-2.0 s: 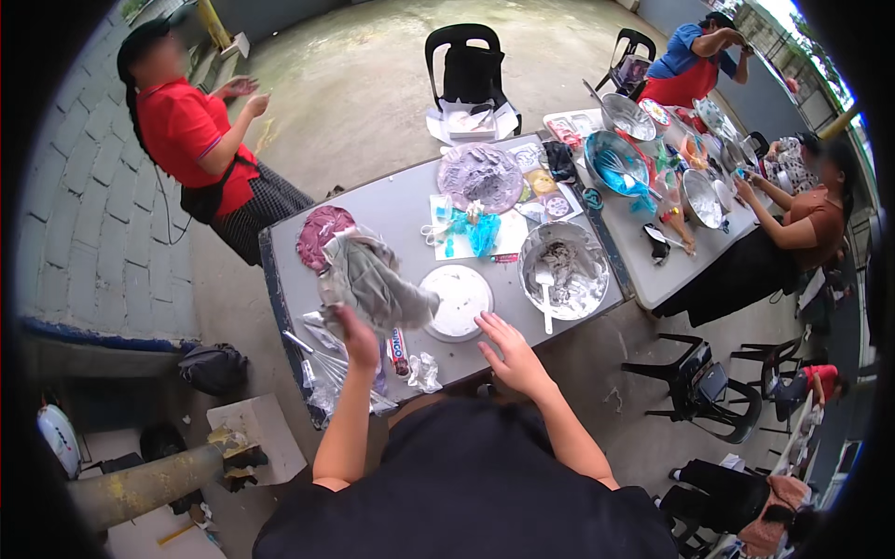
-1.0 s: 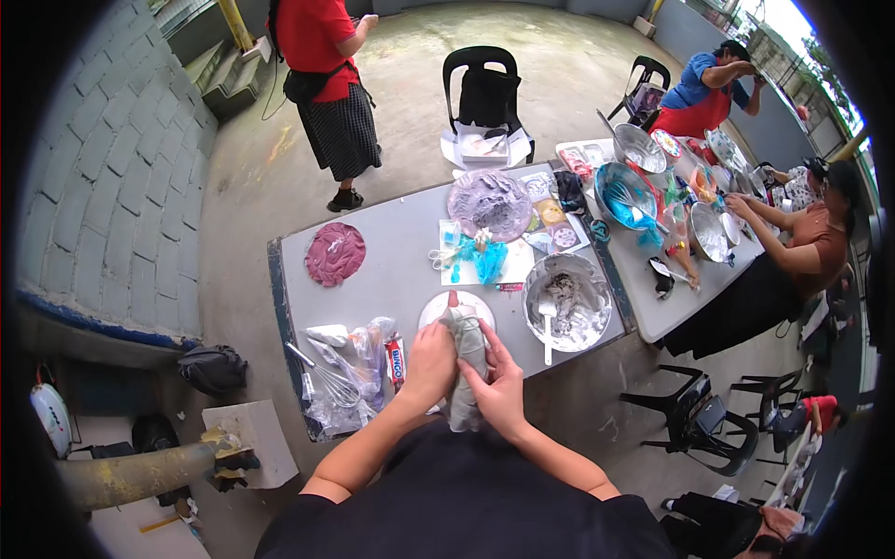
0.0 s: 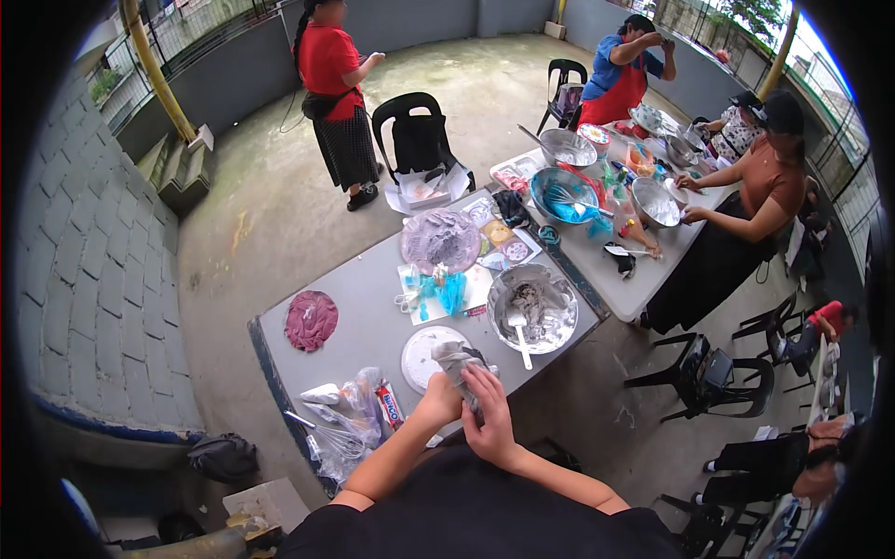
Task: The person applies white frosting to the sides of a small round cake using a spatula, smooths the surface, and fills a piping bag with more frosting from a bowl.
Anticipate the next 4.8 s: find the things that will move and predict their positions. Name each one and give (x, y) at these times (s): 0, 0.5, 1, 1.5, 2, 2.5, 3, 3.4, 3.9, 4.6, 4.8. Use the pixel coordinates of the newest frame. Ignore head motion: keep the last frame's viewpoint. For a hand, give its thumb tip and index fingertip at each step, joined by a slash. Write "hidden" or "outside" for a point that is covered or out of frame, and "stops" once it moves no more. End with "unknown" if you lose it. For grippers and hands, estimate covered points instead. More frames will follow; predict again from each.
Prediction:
grey cloth: (460, 369) (518, 359) (385, 393) (378, 374) (393, 373) (391, 384) (392, 388) (417, 400) (454, 376) (409, 341) (424, 312)
white frosted cake on round board: (434, 358) (434, 358) (434, 358) (434, 358) (440, 360) (434, 347) (447, 346) (477, 349) (539, 336) (529, 355) (524, 372)
left hand: (474, 396)/(479, 379) (502, 420)/(518, 374) (368, 378)/(386, 379) (378, 363)/(378, 358) (394, 367)/(396, 367) (389, 371)/(394, 363) (383, 355)/(393, 348) (410, 353)/(430, 353) (454, 354)/(448, 328) (449, 343)/(474, 329) (457, 320)/(483, 309)
right hand: (468, 404)/(467, 373) (535, 369)/(546, 339) (425, 444)/(407, 418) (465, 394)/(470, 386) (479, 375)/(476, 371) (468, 357)/(468, 352) (498, 340)/(490, 334) (534, 347)/(508, 342) (587, 353)/(561, 331) (594, 358)/(566, 338) (588, 358)/(559, 345)

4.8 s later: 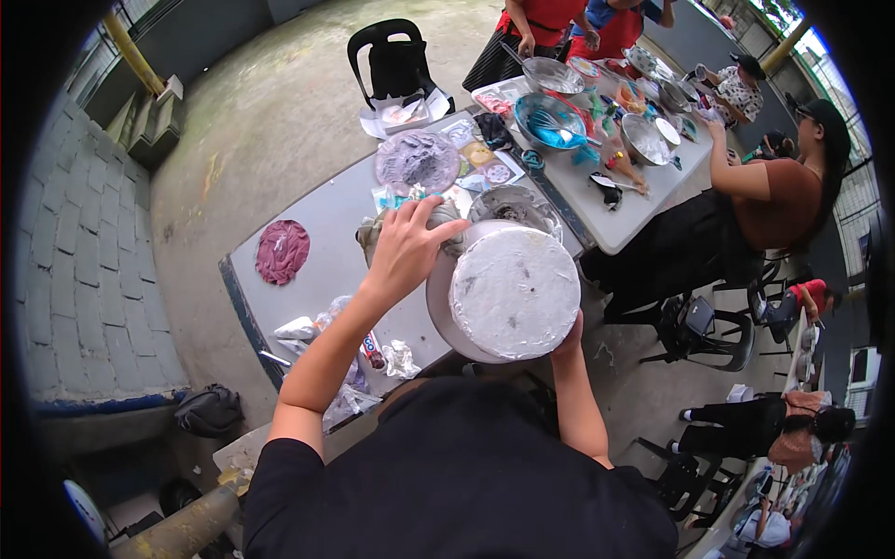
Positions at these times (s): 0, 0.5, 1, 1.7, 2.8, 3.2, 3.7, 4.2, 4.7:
grey cloth: (399, 228) (414, 207) (430, 293) (435, 275) (402, 276) (402, 269) (431, 273) (417, 297) (407, 277)
white frosted cake on round board: (509, 292) (512, 274) (499, 239) (505, 236) (477, 236) (478, 272) (492, 237) (486, 222) (489, 210)
left hand: (434, 236)/(463, 224) (444, 229)/(472, 229) (433, 284)/(436, 254) (439, 282)/(439, 252) (407, 252)/(389, 223) (415, 251)/(420, 221) (423, 296)/(441, 267) (429, 286)/(438, 261) (411, 261)/(431, 241)
right hand: (576, 284)/(545, 268) (561, 282)/(536, 260) (551, 263)/(524, 247) (547, 267)/(528, 250) (522, 286)/(494, 263) (547, 259)/(510, 252) (557, 263)/(535, 246) (543, 263)/(526, 244) (569, 222)/(528, 196)

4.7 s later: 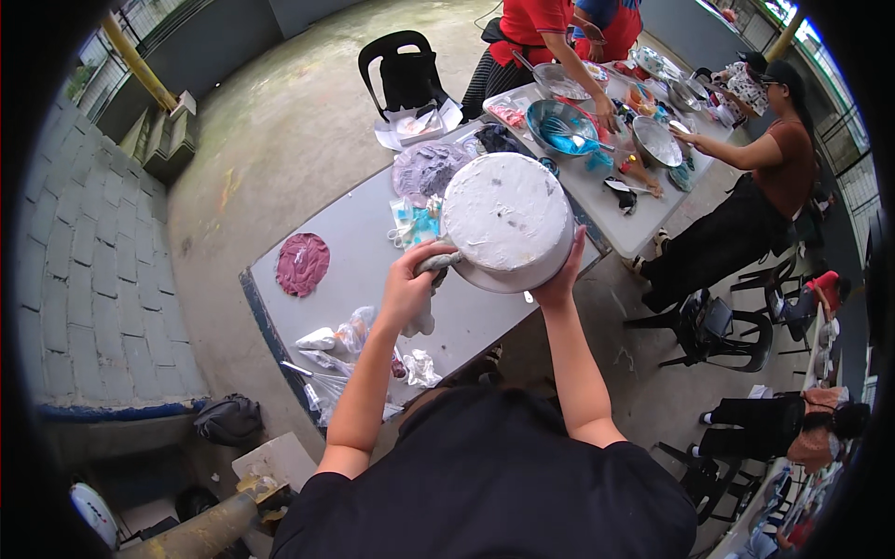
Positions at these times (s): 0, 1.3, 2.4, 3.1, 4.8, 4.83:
grey cloth: (428, 286) (442, 271) (469, 327) (350, 364) (436, 353) (434, 353)
white frosted cake on round board: (506, 219) (495, 214) (470, 225) (438, 285) (454, 292) (454, 292)
left hand: (431, 271)/(450, 251) (436, 291)/(452, 255) (470, 324)/(488, 290) (338, 348)/(340, 344) (409, 335)/(433, 325) (406, 335)/(430, 325)
right hand: (585, 228)/(544, 204) (559, 244)/(531, 226) (533, 255)/(498, 244) (486, 299)/(464, 293) (445, 367)/(435, 337) (442, 372)/(430, 341)

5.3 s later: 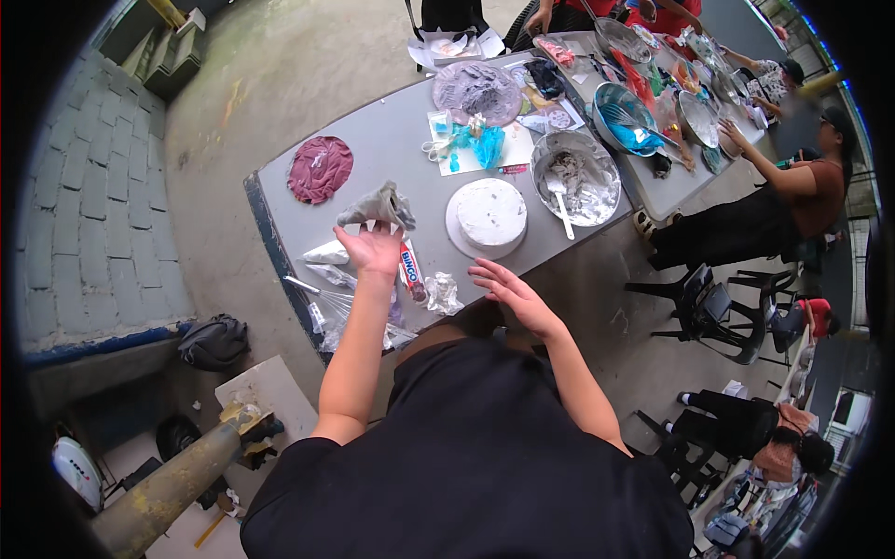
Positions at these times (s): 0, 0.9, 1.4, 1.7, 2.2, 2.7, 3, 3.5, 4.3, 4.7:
grey cloth: (379, 210) (363, 198) stops
crumpled white tissue: (442, 292) (473, 276) (551, 294) (546, 327) (571, 383) (560, 398) (556, 404) (592, 472) (589, 472) (534, 387)
left hand: (340, 227)/(373, 209) (475, 269)/(484, 268) (540, 295)/(555, 280) (567, 308)/(588, 308) (612, 385)/(605, 387) (571, 376)/(598, 370) (569, 414)/(585, 394) (615, 482)/(608, 476) (612, 483)/(610, 479) (545, 394)/(564, 372)
right hand: (493, 285)/(478, 262) (558, 268)/(522, 246) (609, 312)/(557, 280) (674, 373)/(665, 319) (651, 439)/(660, 391) (630, 514)/(649, 481) (626, 528)/(644, 499) (642, 527)/(657, 488) unknown

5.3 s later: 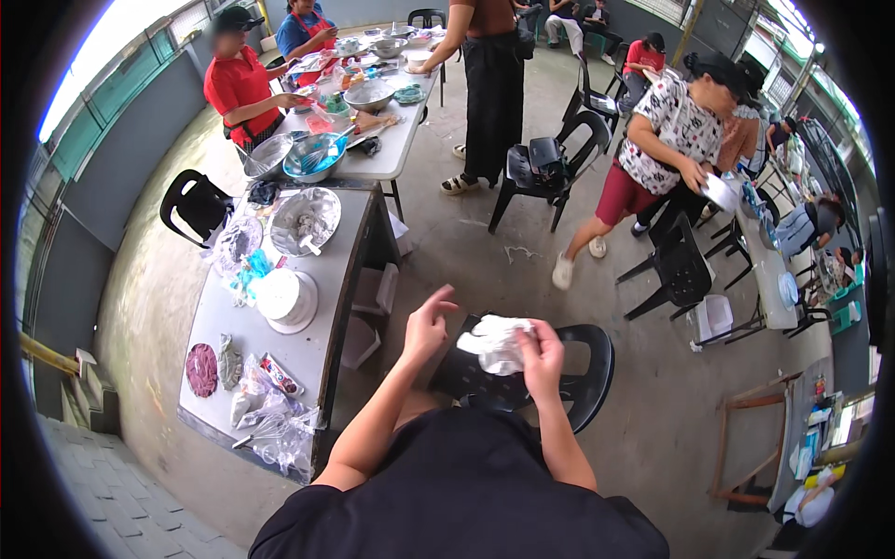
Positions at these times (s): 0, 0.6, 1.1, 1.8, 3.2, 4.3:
crumpled white tissue: (495, 342) (469, 329) (405, 353) (333, 380) (296, 379) (238, 326)
left hand: (446, 322)/(451, 291) (418, 341)/(446, 330) (424, 349)/(421, 320) (347, 391)/(340, 366) (288, 376)/(281, 357) (222, 334)/(251, 305)
right hand: (516, 333)/(516, 327) (482, 346)/(477, 335) (439, 351)/(428, 343) (352, 378)/(343, 374) (297, 383)/(292, 377) (253, 331)/(238, 322)

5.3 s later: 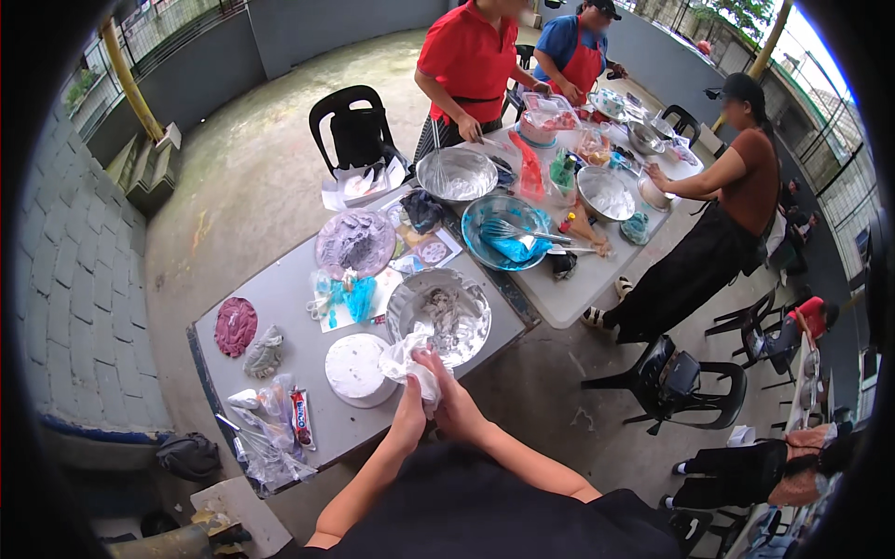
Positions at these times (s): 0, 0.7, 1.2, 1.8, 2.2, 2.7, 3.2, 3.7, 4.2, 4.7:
crumpled white tissue: (411, 361) (416, 418) (404, 421) (283, 419) (274, 391) (275, 400) (286, 410) stops
white spatula: (425, 349) (425, 349) (425, 349) (425, 349) (425, 349) (425, 349) (425, 340) (424, 325) (440, 323) (447, 322)
left hand: (405, 376)/(424, 356) (444, 435)/(424, 433) (380, 447)/(385, 406) (304, 402)/(310, 400) (287, 377)/(275, 366) (300, 388)/(296, 392) (437, 377)/(417, 362) (418, 354)/(417, 338) (419, 356)/(428, 337) (429, 339)/(433, 334)
right hand: (432, 403)/(420, 359) (414, 416)/(422, 403) (406, 401)/(410, 376) (304, 454)/(305, 415) (314, 450)/(311, 420) (374, 420)/(370, 394) (492, 333)/(486, 328) (478, 337)/(478, 324) (482, 341)/(489, 316) (490, 333)/(496, 310)

